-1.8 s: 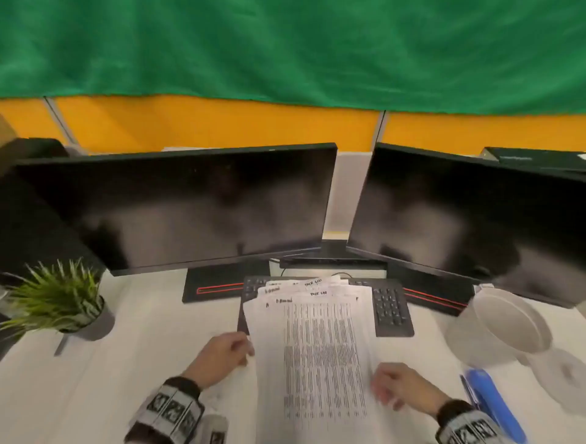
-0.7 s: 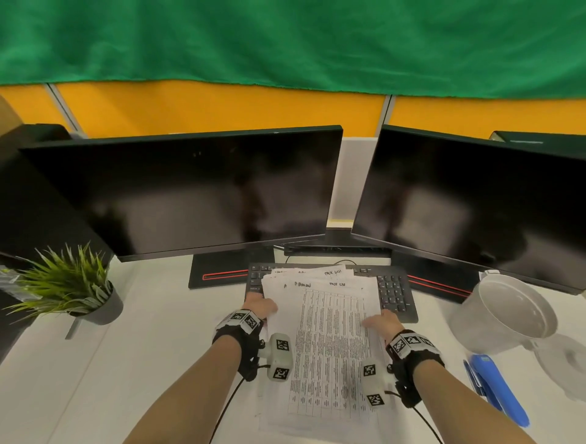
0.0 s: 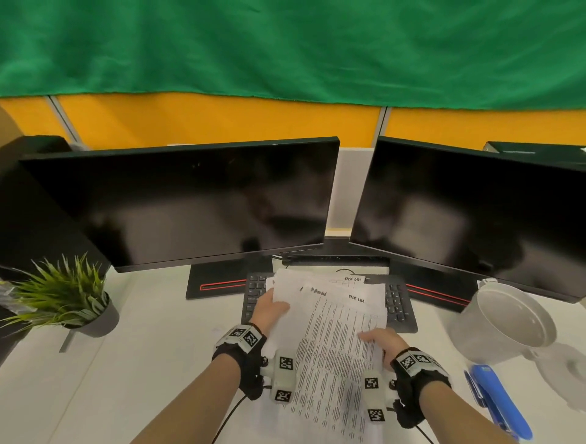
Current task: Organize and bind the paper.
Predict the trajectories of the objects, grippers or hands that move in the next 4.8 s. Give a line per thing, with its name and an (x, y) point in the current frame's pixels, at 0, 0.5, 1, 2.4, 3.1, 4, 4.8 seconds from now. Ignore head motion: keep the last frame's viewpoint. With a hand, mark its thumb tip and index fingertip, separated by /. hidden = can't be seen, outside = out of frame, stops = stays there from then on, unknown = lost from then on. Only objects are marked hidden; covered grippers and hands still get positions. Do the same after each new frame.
stack of printed paper sheets: (328, 355) (338, 349) (356, 336) (348, 274) (363, 282) (341, 308) (343, 298)
left hand: (288, 305)/(288, 295) (286, 289)/(286, 287) (298, 289)/(306, 284) (299, 274)/(290, 248) (310, 269)/(307, 252) (304, 304)/(294, 279) (296, 274)/(284, 266)
right hand: (358, 343)/(359, 337) (373, 324)/(363, 312) (394, 306)/(386, 290) (392, 293)/(385, 269) (395, 285)/(392, 266) (378, 304)/(386, 285) (395, 299)/(391, 284)

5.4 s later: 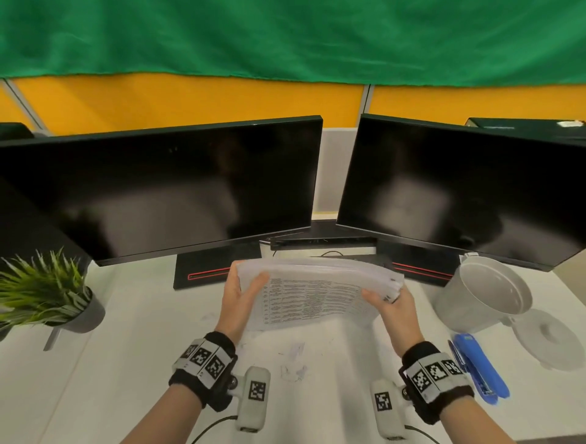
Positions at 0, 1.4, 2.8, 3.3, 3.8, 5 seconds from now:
stack of printed paper sheets: (316, 291) (312, 291) (330, 290) (327, 291) (334, 288) (319, 353)
left hand: (267, 273)/(261, 266) (332, 283)/(323, 266) (291, 293)/(285, 275) (287, 291)/(286, 277) (291, 272)/(289, 255) (273, 294)/(269, 293)
right hand: (364, 292)/(372, 274) (360, 295)/(366, 282) (372, 283)/(389, 244) (372, 282)/(380, 249) (387, 226)/(379, 223) (349, 295)/(347, 289)

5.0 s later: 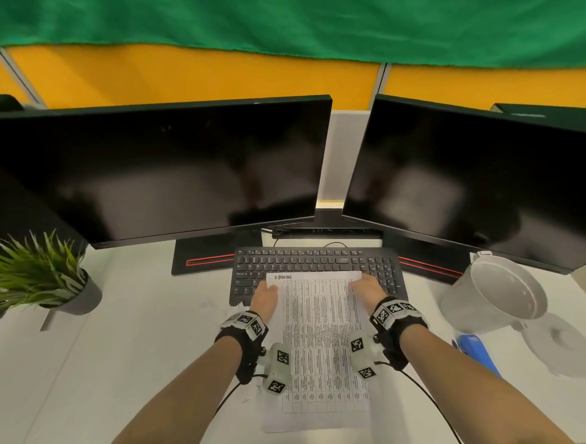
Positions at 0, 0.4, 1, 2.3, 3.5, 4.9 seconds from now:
stack of printed paper sheets: (318, 346) (318, 346) (318, 344) (316, 352) (318, 358) (313, 329)
blue stapler: (479, 357) (479, 357) (468, 363) (283, 254) (277, 253) (444, 342)
left hand: (273, 285)/(269, 283) (270, 284)/(269, 281) (272, 284)/(273, 283) (281, 279)/(272, 279) (296, 281)/(287, 276) (273, 284)/(261, 269)
right hand: (351, 289)/(350, 283) (406, 311)/(410, 300) (459, 369)/(483, 377) (274, 250)/(282, 249) (260, 247)/(274, 251) (437, 345)/(453, 338)

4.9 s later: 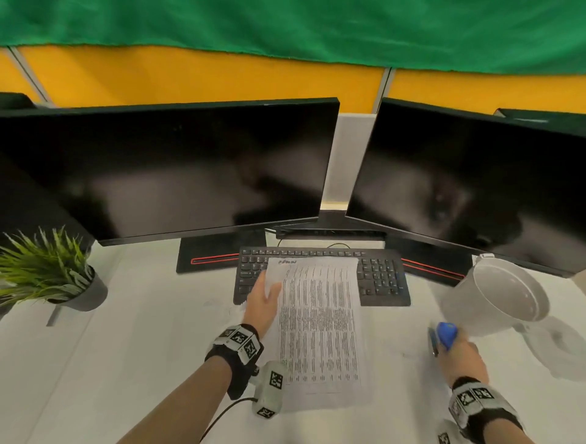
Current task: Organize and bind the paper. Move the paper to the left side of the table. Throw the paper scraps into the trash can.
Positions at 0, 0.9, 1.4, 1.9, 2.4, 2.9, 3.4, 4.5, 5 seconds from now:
stack of printed paper sheets: (317, 328) (118, 369) (135, 355) (130, 352) stops
blue stapler: (447, 343) (461, 364) stops
bunch of white paper scraps: hidden (250, 310) (250, 310) hidden hidden hidden (287, 330) (286, 335) (488, 270)
left hand: (278, 283)/(265, 268) (82, 321)/(86, 309) (93, 318)/(79, 313) (206, 328)/(180, 313) (203, 326)/(196, 305) (205, 315)/(212, 308) (228, 334)/(228, 334) (215, 365)/(220, 360) (369, 280)/(367, 278)
right hand: (440, 347)/(455, 340) (364, 331)/(365, 309) (274, 323)/(260, 310) (256, 339)/(248, 319) (263, 339)/(254, 321) (245, 326)/(228, 307) (294, 319)/(281, 306) (289, 319)/(290, 318) (485, 270)/(485, 272)

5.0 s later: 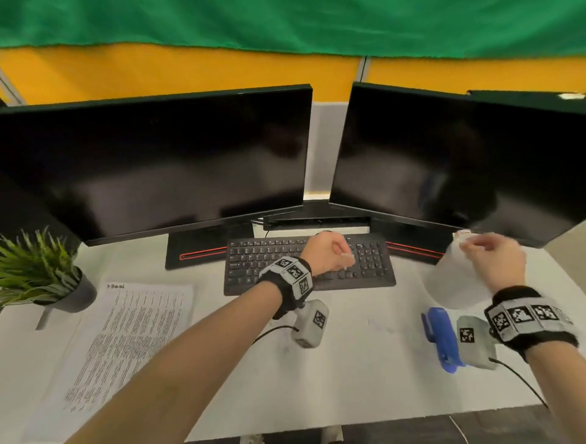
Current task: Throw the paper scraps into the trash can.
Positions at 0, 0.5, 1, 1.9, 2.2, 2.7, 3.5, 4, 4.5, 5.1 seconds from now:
small white paper scraps: (385, 325) (385, 325) (385, 325) (379, 333) (388, 329) (403, 322) hidden hidden hidden hidden
left hand: (352, 261)/(349, 258) (468, 249)/(467, 247) (391, 251)/(401, 248) (363, 327)/(378, 321) (347, 320)/(355, 324) (339, 305)/(340, 302) (466, 242)/(468, 244) (379, 246)/(382, 249) (208, 319)/(221, 305) (240, 317)/(247, 320)
right hand: (460, 244)/(460, 245) (494, 328)/(483, 316) (424, 359)/(415, 357) (392, 333)/(385, 333) (385, 334)/(378, 335) (406, 321)/(403, 322) (483, 334)/(466, 327) (416, 335)/(402, 329) (287, 328)/(267, 312) (303, 315)/(296, 321)

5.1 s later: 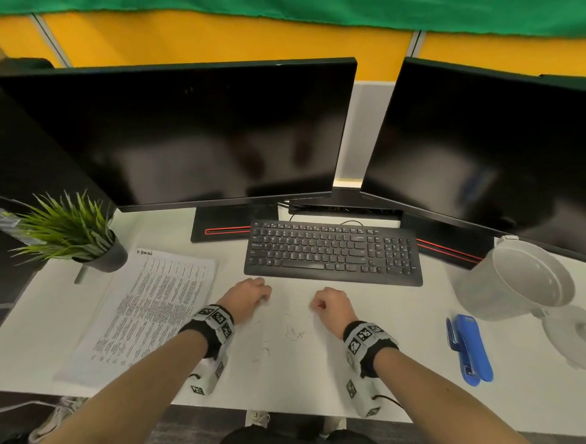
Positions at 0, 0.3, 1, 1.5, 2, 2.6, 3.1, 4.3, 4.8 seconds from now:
torn white paper scraps: hidden (320, 311) (315, 312) (327, 319) (316, 311) (522, 265) hidden hidden hidden
small white paper scrap: hidden (264, 297) (237, 324) (242, 313) (246, 302) (378, 276) hidden hidden hidden
left hand: (258, 298)/(264, 301) (260, 294)/(263, 297) (237, 331)/(239, 324) (242, 324)/(245, 322) (246, 303)/(243, 301) (380, 276)/(374, 273) (535, 260)/(530, 256) (235, 304)/(240, 295) (273, 319)/(258, 286)
right hand: (321, 304)/(312, 309) (332, 304)/(323, 307) (320, 307)/(316, 313) (335, 319)/(335, 323) (330, 310)/(322, 313) (515, 264)/(514, 265) (562, 335)/(545, 323) (329, 301)/(331, 288) (342, 333)/(350, 306)

